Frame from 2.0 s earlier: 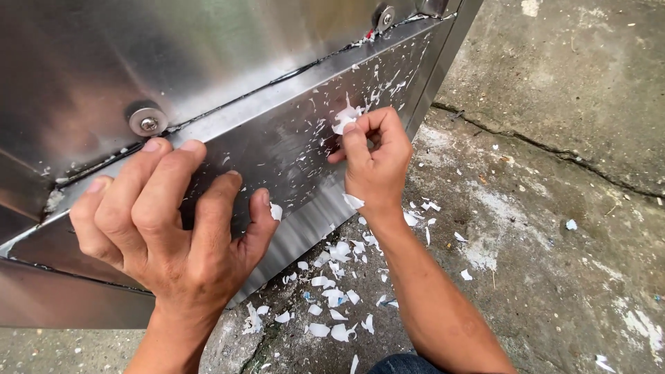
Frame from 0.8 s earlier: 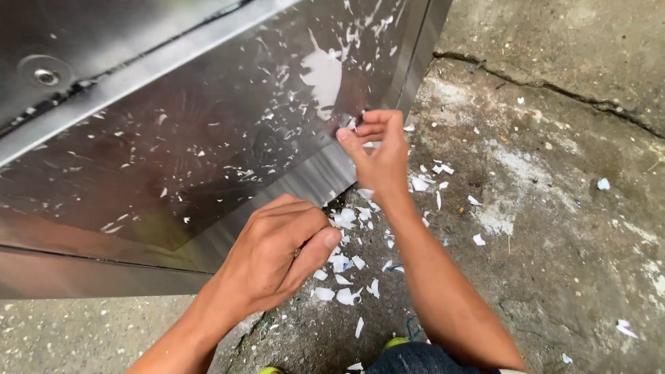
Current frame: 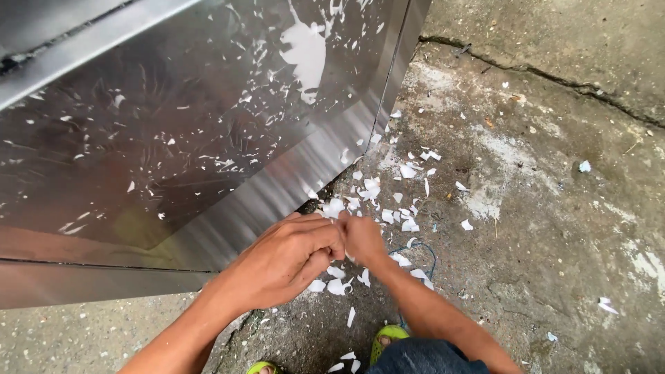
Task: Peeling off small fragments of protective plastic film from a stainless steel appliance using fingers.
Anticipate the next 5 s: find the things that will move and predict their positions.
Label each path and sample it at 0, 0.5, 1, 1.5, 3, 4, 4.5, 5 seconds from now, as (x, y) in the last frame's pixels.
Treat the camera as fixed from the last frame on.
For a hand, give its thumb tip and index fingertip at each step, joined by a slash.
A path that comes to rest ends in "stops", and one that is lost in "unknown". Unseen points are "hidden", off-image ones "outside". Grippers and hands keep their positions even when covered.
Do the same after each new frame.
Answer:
white protective film patch: (306, 54) (306, 54) (306, 54) (306, 54) (304, 39) (299, 42) (297, 33) (294, 51)
left hand: (326, 254)/(330, 265) (316, 224)/(328, 207) (331, 269)/(333, 258) (376, 277)/(402, 242) (346, 292)/(353, 297) (348, 292)/(350, 296) (342, 290)/(346, 293) (339, 289)/(346, 293)
right hand: (343, 233)/(344, 238) (327, 234)/(333, 237) (328, 198)/(325, 219) (314, 208)/(325, 198) (295, 31)/(305, 44) (293, 39)/(304, 46) (289, 30)/(293, 40) (296, 27)/(303, 36)

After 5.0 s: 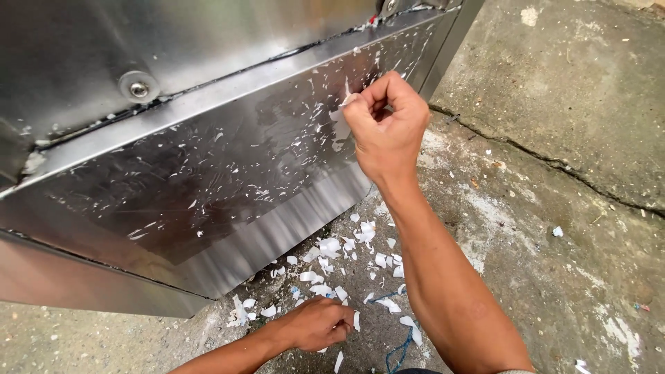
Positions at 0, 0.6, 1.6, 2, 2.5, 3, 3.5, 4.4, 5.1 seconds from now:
right hand: (355, 102)/(362, 110) (362, 78)/(371, 100) (368, 89)/(369, 92) (355, 84)/(366, 87) (353, 80)/(360, 84) (356, 102)/(363, 88) (347, 91)/(347, 86) (347, 95)/(363, 84) (363, 89)/(368, 88)

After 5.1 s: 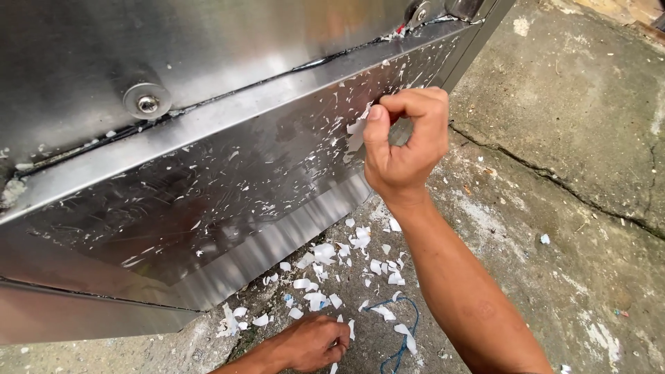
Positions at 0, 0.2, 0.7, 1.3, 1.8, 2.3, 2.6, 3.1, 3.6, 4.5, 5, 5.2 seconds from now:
white protective film patch: (357, 131) (354, 132) (353, 133) (350, 133) (350, 135) (345, 139) (342, 136) (343, 136) (345, 135) (351, 138) (355, 134) (358, 135)
left hand: (336, 353)/(341, 351) (336, 353)/(343, 350) (338, 352)/(339, 354) (336, 347)/(340, 346) (338, 348)/(338, 348) (333, 357)/(337, 357) (334, 359)/(336, 359) (331, 361)/(335, 357) (331, 363)/(334, 360) stops
right hand: (381, 106)/(387, 106) (369, 108)/(373, 106) (361, 111)/(366, 108) (356, 115)/(358, 118) (356, 114)/(357, 118) (353, 117)/(360, 106) (353, 106)/(357, 112) (355, 117)/(363, 114) (367, 150)/(375, 153) (368, 118)/(394, 115) (376, 127)/(398, 123) (380, 131)/(391, 125)

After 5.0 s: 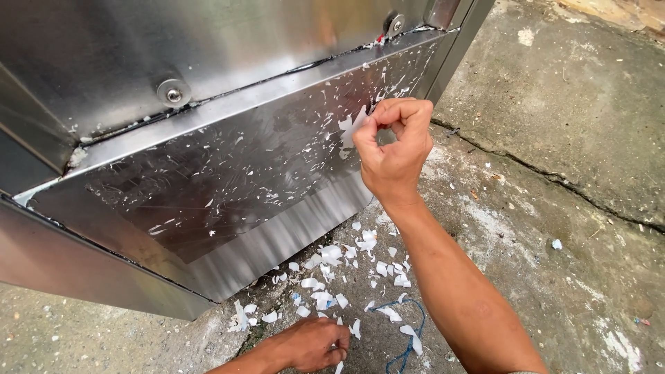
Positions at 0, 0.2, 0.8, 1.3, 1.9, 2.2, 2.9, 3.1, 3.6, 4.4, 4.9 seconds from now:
right hand: (371, 122)/(388, 117) (374, 125)/(383, 120) (363, 119)/(368, 114) (361, 119)/(367, 119) (363, 119)/(369, 121) (364, 117)/(367, 119) (364, 120)/(372, 117) (362, 119)/(368, 117) (358, 121)/(370, 110) (360, 122)/(364, 121) (356, 121)/(371, 123)

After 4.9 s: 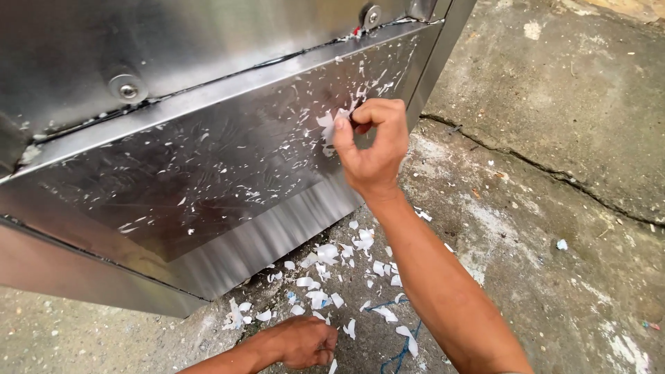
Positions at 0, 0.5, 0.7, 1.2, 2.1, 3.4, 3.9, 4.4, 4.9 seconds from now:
white protective film patch: (328, 127) (325, 130) (326, 127) (327, 124) (329, 125) (351, 111) (334, 125) stops
white film strip: hidden hidden hidden hidden hidden hidden (344, 121) (347, 124) (355, 135)
left hand: (320, 365)/(327, 359) (321, 367)/(325, 363) (319, 368)/(325, 364) (335, 360)/(330, 366) (325, 369)/(326, 365) (341, 119)/(338, 126) (313, 145)/(297, 156) (293, 148)/(285, 153) (294, 148)/(284, 154)
right hand: (344, 116)/(359, 118) (351, 108)/(354, 112) (353, 108)/(355, 111) (351, 121)/(368, 117) (359, 118)/(359, 117) (372, 106)/(356, 140) (351, 117)/(350, 130) (357, 123)/(360, 136) (371, 135)/(373, 141)

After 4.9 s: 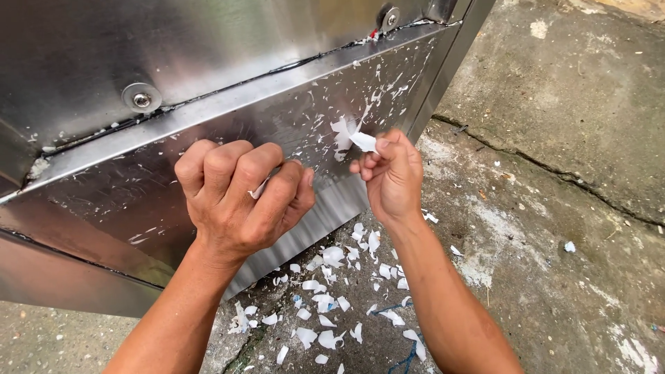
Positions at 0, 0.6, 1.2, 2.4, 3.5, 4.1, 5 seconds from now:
white protective film patch: (343, 133) (344, 137) (339, 124) (344, 124) (340, 123) (347, 117) hidden
left hand: (305, 158)/(295, 164) (311, 166)/(300, 171) (354, 294)/(373, 273) (363, 304)/(370, 295) (366, 312)/(361, 304) (363, 311)/(361, 301) (361, 318)/(363, 306)
right hand: (380, 141)/(382, 148) (415, 193)/(426, 188) (345, 129)/(353, 136) (350, 132)/(362, 137) (341, 135)/(357, 124) (356, 131)/(356, 130) (348, 125)/(352, 132)

